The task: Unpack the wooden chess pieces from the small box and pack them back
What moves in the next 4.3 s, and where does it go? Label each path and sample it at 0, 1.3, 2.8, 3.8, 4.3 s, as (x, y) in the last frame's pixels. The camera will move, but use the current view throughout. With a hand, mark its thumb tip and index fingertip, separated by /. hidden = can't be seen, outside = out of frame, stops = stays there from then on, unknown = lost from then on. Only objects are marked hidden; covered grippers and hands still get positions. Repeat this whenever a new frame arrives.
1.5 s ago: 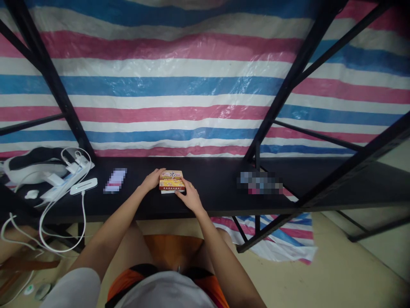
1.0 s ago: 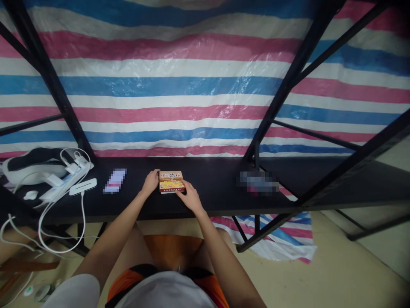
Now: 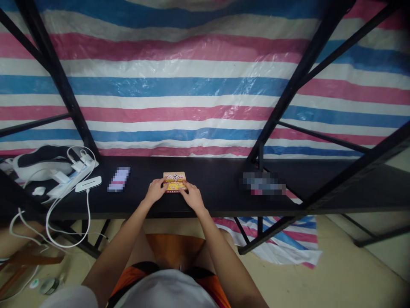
yellow printed box lid: (174, 181) (171, 191) (177, 185) (173, 175) (175, 188)
left hand: (168, 184)/(167, 178) (163, 189)/(165, 184) (171, 183)/(170, 181) (165, 171)/(164, 170) (178, 175)/(179, 172)

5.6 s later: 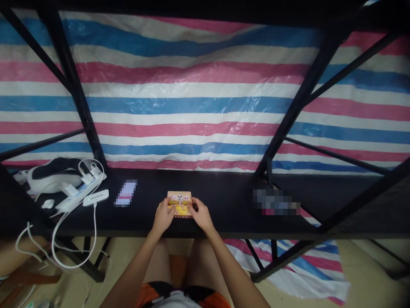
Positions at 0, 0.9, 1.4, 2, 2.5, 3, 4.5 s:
yellow printed box lid: (179, 204) (179, 204) (182, 197) (190, 195) (185, 192) (181, 176) (180, 179)
round wooden chess piece: hidden hidden hidden hidden hidden (192, 193) (199, 188)
left hand: (173, 206)/(172, 199) (171, 206)/(172, 202) (177, 198)/(176, 190) (182, 197)/(182, 188) (178, 188)/(178, 185) unknown

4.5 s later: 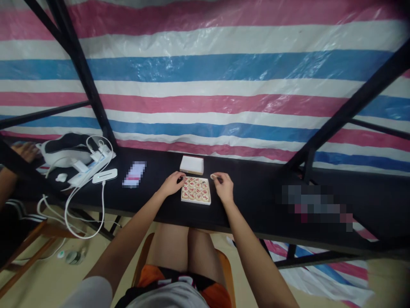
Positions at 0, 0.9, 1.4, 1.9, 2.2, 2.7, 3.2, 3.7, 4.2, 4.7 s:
white chess box tray: (196, 191) (194, 191) (194, 190) (194, 189) (191, 188) (191, 188) (190, 185) stops
round wooden chess piece: hidden (205, 183) (211, 177) (213, 179) (213, 179) hidden hidden hidden hidden hidden
round wooden chess piece: hidden hidden hidden hidden (202, 188) (208, 180) (210, 179) (205, 175) stops
left hand: (185, 180)/(186, 178) (182, 179)/(185, 176) (181, 178)/(184, 176) (182, 180)/(184, 175) (180, 178)/(182, 173) (180, 178)/(181, 175) (177, 175)/(178, 174) stops
right hand: (213, 177)/(211, 176) (204, 186)/(203, 183) (210, 179)/(212, 177) (210, 179)/(210, 178) (199, 189)/(198, 187) (209, 180)/(209, 180) (217, 180)/(214, 180) (211, 178)/(209, 177) (196, 189)/(193, 185) (202, 184)/(201, 181)

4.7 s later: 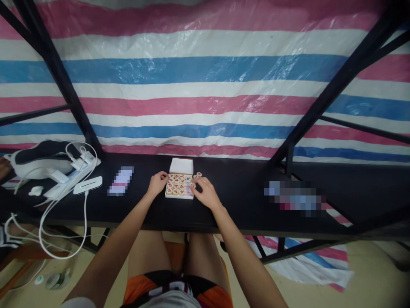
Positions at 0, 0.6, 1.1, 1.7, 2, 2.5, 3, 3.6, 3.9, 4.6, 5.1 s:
round wooden chess piece: hidden hidden hidden (182, 191) (183, 188) (203, 180) (201, 179) hidden hidden hidden hidden
round wooden chess piece: hidden hidden hidden hidden hidden hidden hidden (182, 187) (182, 187) (207, 183) (205, 184)
right hand: (193, 186)/(192, 183) (198, 184)/(195, 182) (186, 192)/(184, 189) (182, 195)/(181, 195) (186, 190)/(184, 189) (205, 183)/(202, 183) (203, 183)/(202, 173) (182, 192)/(179, 188) (182, 190)/(180, 189) (206, 182)/(204, 183) (192, 184)/(191, 178)

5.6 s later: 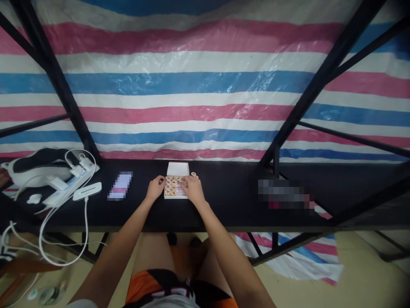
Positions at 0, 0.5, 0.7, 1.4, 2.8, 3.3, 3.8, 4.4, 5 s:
round wooden chess piece: (182, 181) (205, 187) (202, 186) hidden hidden hidden hidden hidden hidden
right hand: (183, 184)/(183, 184) (204, 189)/(205, 190) (203, 189)/(203, 187) (198, 189)/(196, 189) (205, 180)/(204, 181) (183, 188)/(182, 185) (194, 176)/(194, 174) (203, 177)/(202, 180) (184, 185)/(182, 186)

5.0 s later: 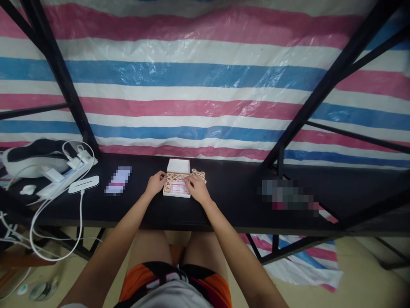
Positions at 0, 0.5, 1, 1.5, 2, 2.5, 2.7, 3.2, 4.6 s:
right hand: (185, 181)/(182, 181) (183, 184)/(179, 179) (183, 185)/(178, 181) (183, 183)/(180, 178) (183, 184)/(180, 180) (184, 184)/(180, 181) (183, 184)/(179, 179) (182, 185)/(178, 180) (200, 183)/(203, 175)

